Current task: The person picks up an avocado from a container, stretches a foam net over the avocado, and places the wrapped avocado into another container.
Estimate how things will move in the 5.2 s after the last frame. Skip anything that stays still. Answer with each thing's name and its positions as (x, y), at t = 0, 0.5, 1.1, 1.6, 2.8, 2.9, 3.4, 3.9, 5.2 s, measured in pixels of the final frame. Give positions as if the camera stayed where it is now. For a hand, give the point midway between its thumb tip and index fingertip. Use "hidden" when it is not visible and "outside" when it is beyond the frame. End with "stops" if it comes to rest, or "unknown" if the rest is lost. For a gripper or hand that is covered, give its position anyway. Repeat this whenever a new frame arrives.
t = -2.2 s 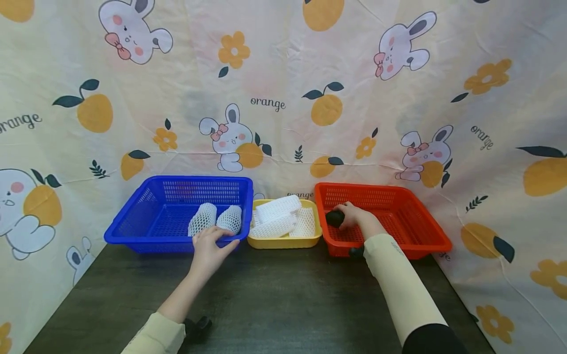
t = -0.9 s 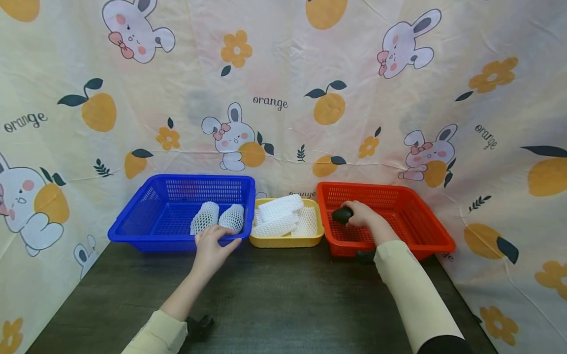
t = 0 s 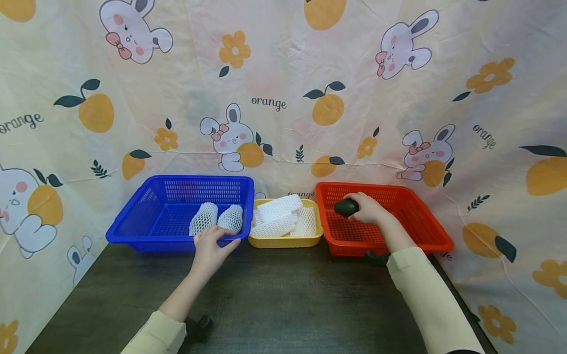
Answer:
dark green avocado: (347, 207) (347, 207) (342, 210) (336, 217) (325, 245) (323, 248) (318, 263) (316, 275) (316, 278)
right hand: (346, 209) (345, 209) (339, 212) (332, 220) (319, 247) (318, 251) (314, 266) (313, 278) (313, 279)

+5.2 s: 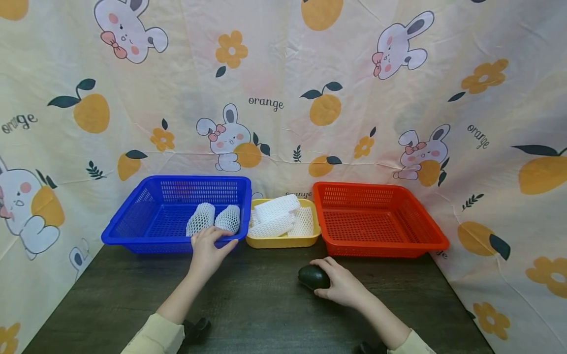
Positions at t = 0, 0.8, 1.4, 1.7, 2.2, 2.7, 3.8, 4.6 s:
left hand: (234, 239) (234, 239) (234, 239) (234, 239) (234, 239) (233, 240) (236, 228) (250, 204)
right hand: (311, 279) (310, 277) (309, 279) (309, 280) (309, 281) (308, 283) (312, 248) (311, 211)

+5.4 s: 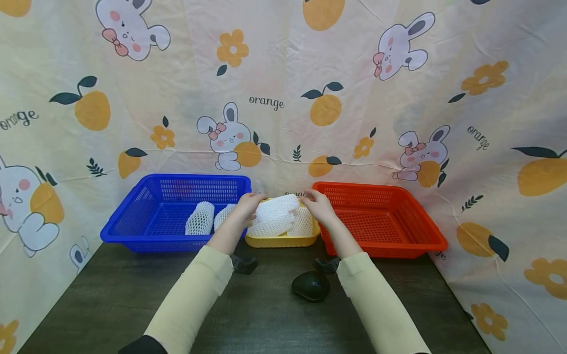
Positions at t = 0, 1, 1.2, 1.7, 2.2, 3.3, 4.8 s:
white foam net sleeve: (277, 206) (281, 206) (282, 206) (283, 206) (284, 203) (286, 198) (285, 223)
left hand: (262, 196) (261, 206) (261, 206) (261, 205) (266, 205) (267, 199) (264, 221)
right hand: (302, 194) (297, 195) (297, 197) (298, 197) (302, 194) (307, 191) (309, 218)

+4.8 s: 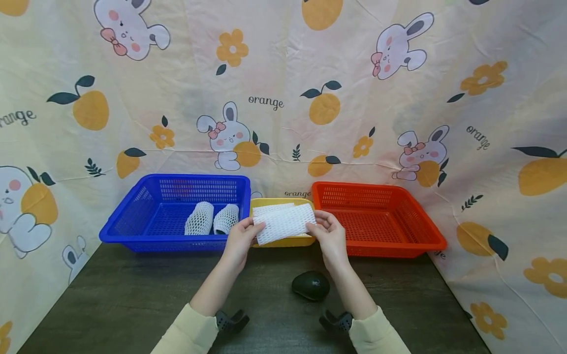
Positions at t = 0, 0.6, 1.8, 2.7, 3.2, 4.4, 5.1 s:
white foam net sleeve: (284, 223) (283, 237) (279, 250) (267, 252) stops
left hand: (264, 221) (262, 233) (275, 246) (255, 235) (264, 240) (260, 245) (266, 249)
right hand: (309, 218) (306, 235) (299, 245) (288, 266) (286, 261) (289, 260) (296, 248)

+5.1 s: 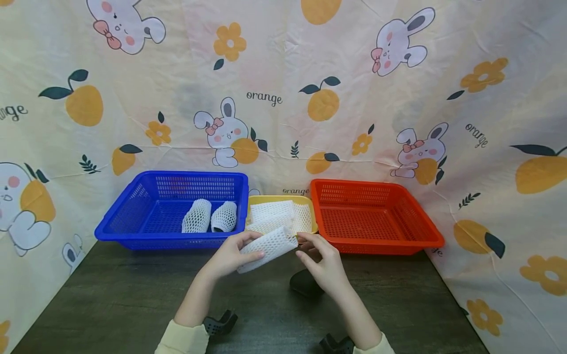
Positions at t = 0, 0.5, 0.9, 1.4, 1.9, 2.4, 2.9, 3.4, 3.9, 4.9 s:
dark green avocado: (307, 284) (307, 284) (307, 284) (308, 283) (308, 284) (307, 278) (308, 264) (311, 252) (312, 249) (305, 252)
right hand: (295, 246) (301, 259) (305, 271) (307, 278) (308, 282) (307, 278) (308, 263) (313, 251) (313, 247) (305, 250)

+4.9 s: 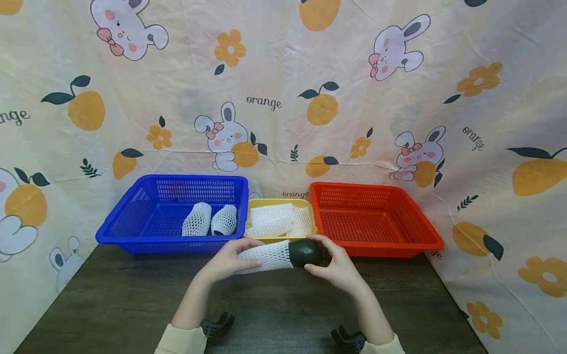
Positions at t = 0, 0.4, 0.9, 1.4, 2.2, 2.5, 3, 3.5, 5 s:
dark green avocado: (303, 253) (297, 255) (293, 256) (289, 254) (287, 253) (286, 253) (284, 254) (280, 255) (276, 261)
white foam net sleeve: (264, 257) (267, 258) (268, 258) (268, 256) (269, 256) (270, 255) (271, 255) (273, 256) (276, 262)
left hand: (262, 256) (265, 256) (268, 257) (265, 254) (267, 252) (269, 253) (269, 252) (272, 253) (277, 257)
right hand: (304, 252) (299, 255) (295, 257) (300, 252) (302, 252) (302, 251) (301, 254) (297, 256) (293, 261)

